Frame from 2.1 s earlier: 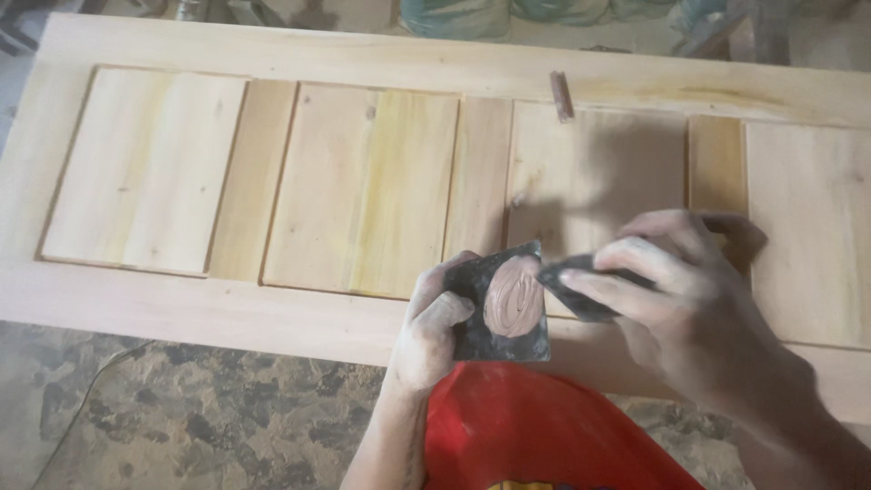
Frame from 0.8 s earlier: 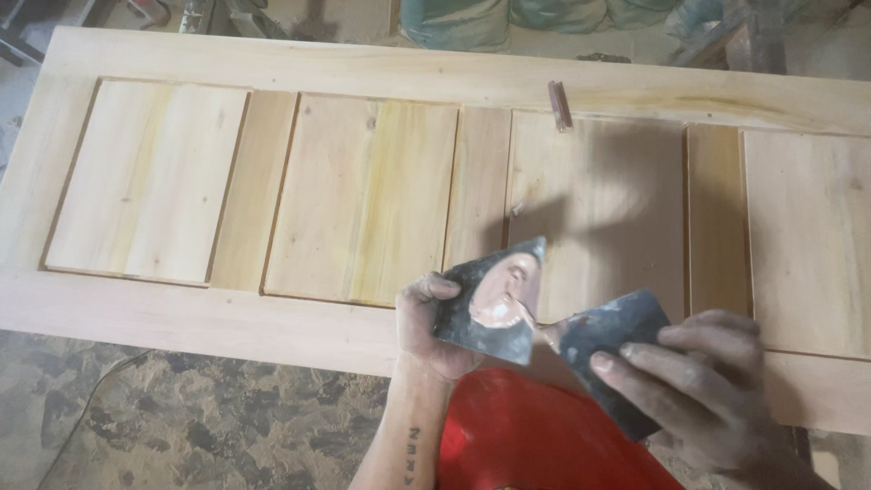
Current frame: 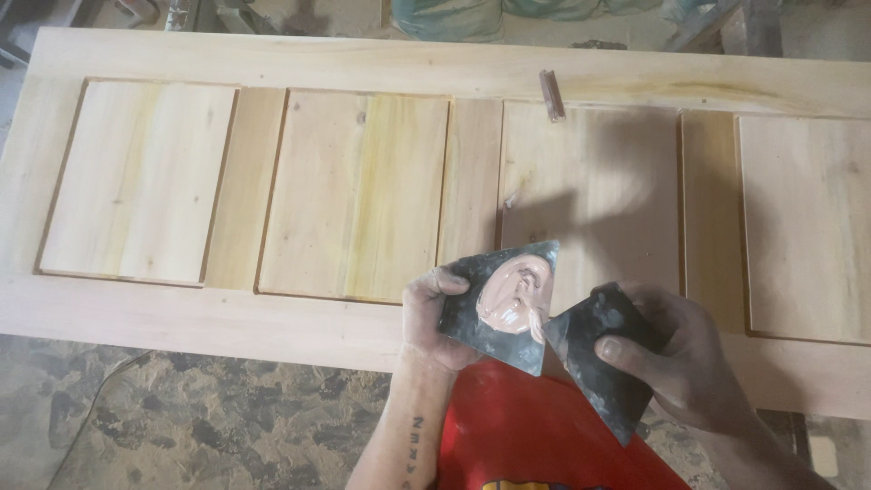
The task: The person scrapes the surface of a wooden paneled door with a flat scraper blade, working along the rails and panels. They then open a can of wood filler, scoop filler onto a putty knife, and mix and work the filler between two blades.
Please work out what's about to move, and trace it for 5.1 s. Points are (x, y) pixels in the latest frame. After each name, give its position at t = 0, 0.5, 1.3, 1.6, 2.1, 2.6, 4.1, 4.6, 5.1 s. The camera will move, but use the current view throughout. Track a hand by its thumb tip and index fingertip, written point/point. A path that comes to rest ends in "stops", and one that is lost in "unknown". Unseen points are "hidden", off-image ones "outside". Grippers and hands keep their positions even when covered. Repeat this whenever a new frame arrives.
dark metal scraper blade: (499, 305) (502, 288) (495, 288) (485, 279) (523, 308) (513, 310) (538, 311) (528, 317) (527, 323)
dark metal scraper blade: (607, 354) (615, 303) (578, 349) (564, 368) (592, 332) (649, 324) (632, 321) (590, 324) (601, 309)
left hand: (458, 282)/(492, 260) (454, 287)/(462, 249) (458, 284)/(472, 257) (440, 280)/(444, 244) (490, 286)/(517, 262) (474, 288)/(490, 254) (513, 297)/(526, 281) (502, 302)/(523, 289) (503, 306)/(520, 291)
right hand: (608, 344)/(598, 307) (624, 315)/(643, 294) (581, 377)/(611, 356) (571, 384)/(589, 363) (598, 298)/(582, 285) (652, 307)/(647, 290) (628, 333)/(628, 301) (599, 334)/(576, 322) (620, 327)/(607, 317)

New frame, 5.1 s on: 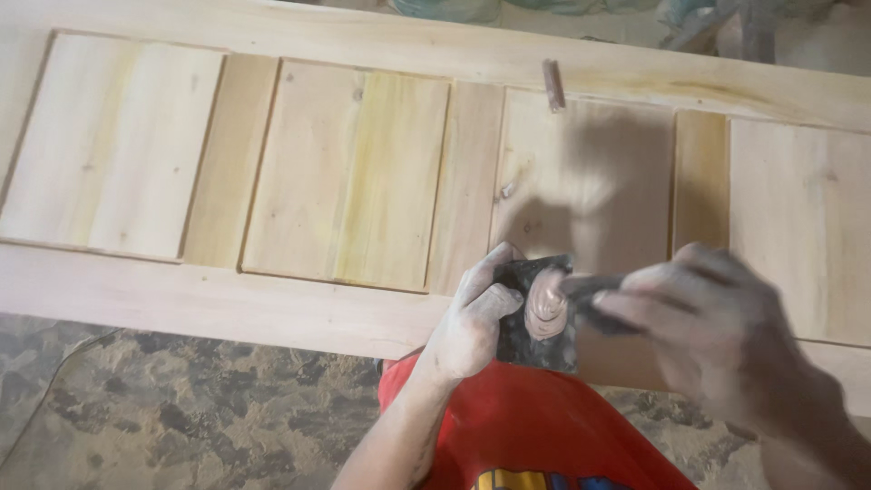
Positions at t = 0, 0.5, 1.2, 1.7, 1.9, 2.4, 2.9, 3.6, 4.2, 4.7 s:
dark metal scraper blade: (610, 302) (613, 297) (625, 319) (625, 323) (615, 346) (614, 341) (612, 345) (612, 316) (617, 346) (615, 356)
left hand: (510, 295)/(526, 280) (501, 301)/(514, 264) (502, 295)/(510, 252) (499, 294)/(518, 259) (507, 298)/(526, 284) (503, 296)/(526, 266) (501, 294)/(521, 255) (509, 301)/(530, 286) (496, 300)/(518, 268) (519, 303)/(540, 289)
right hand: (628, 320)/(616, 310) (624, 324)/(615, 305) (624, 353)/(603, 328) (619, 373)/(606, 340) (629, 365)/(597, 357) (628, 365)/(601, 351) (627, 365)/(601, 354) (623, 349)/(602, 330) (621, 367)/(601, 349) (631, 378)/(605, 365)

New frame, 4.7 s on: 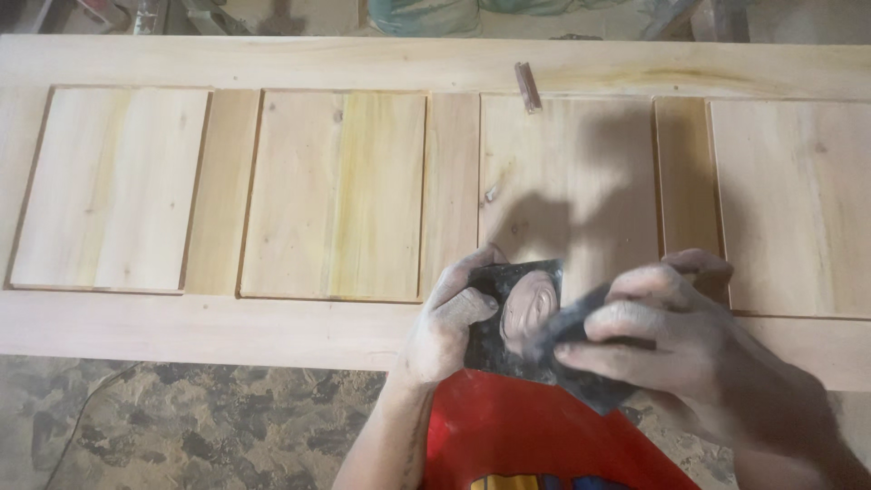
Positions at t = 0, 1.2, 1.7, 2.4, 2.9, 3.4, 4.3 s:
dark metal scraper blade: (510, 318) (508, 312) (500, 308) (496, 281) (505, 285) (520, 289) (517, 267)
dark metal scraper blade: (585, 348) (608, 296) (599, 291) (599, 320) (665, 303) (618, 335) (604, 308)
left hand: (487, 304)/(508, 288) (482, 297)/(500, 282) (472, 297)/(493, 284) (449, 263)/(492, 236) (463, 260)/(504, 239) (483, 266)/(520, 246) (479, 265)/(488, 247)
right hand: (605, 369)/(574, 357) (616, 322)/(596, 306) (605, 325)/(579, 303) (579, 359)/(587, 321) (668, 302)/(650, 280) (620, 317)/(608, 298) (616, 323)/(636, 306)

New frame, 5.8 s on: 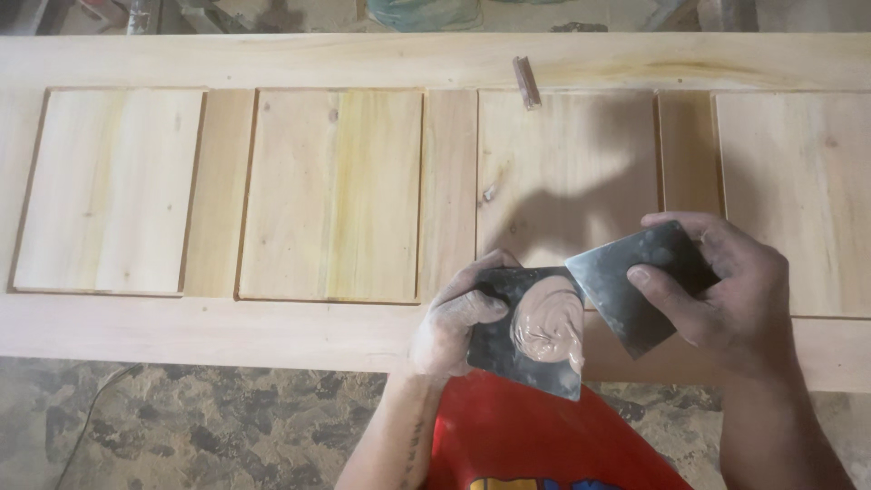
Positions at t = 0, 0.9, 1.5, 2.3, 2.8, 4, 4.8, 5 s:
dark metal scraper blade: (527, 329) (543, 307) (517, 284) (552, 237) (549, 238) (512, 234) (528, 241) (527, 237)
dark metal scraper blade: (640, 283) (598, 288) (560, 301) (711, 242) (606, 276) (593, 268) (614, 290) (605, 299)
left hand: (495, 309)/(522, 284) (525, 242)/(541, 241) (506, 223)/(516, 260) (501, 223)/(527, 199) (513, 220)/(543, 200) (483, 220)/(503, 198) (497, 237)/(508, 216) (494, 234)/(501, 213)
right hand: (636, 270)/(651, 227) (597, 276)/(598, 247) (559, 287)/(556, 265) (737, 257)/(779, 248) (615, 299)/(616, 273) (603, 280)/(592, 259) (630, 310)/(616, 325) (622, 319)/(609, 334)

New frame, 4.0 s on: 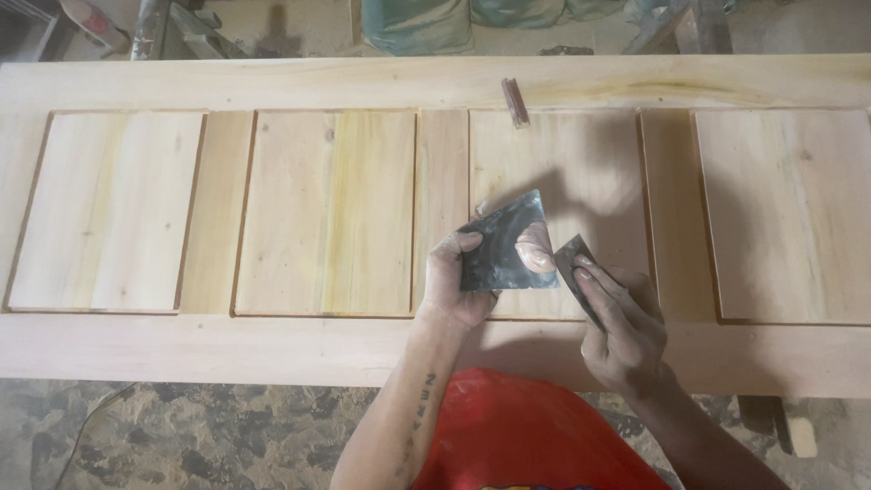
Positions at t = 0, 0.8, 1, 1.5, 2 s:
dark metal scraper blade: (505, 248) (520, 254) (518, 250) (492, 242) (542, 287)
dark metal scraper blade: (582, 279) (604, 300) (594, 309) (600, 313) (590, 294)
left hand: (476, 235)/(495, 213) (490, 250)/(500, 230) (486, 247)/(493, 227) (457, 239)/(470, 219) (514, 272)/(539, 256)
right hand: (592, 291)/(581, 270) (619, 318)/(606, 334) (611, 328)/(599, 343) (608, 312)/(595, 319) (600, 266)/(566, 263)

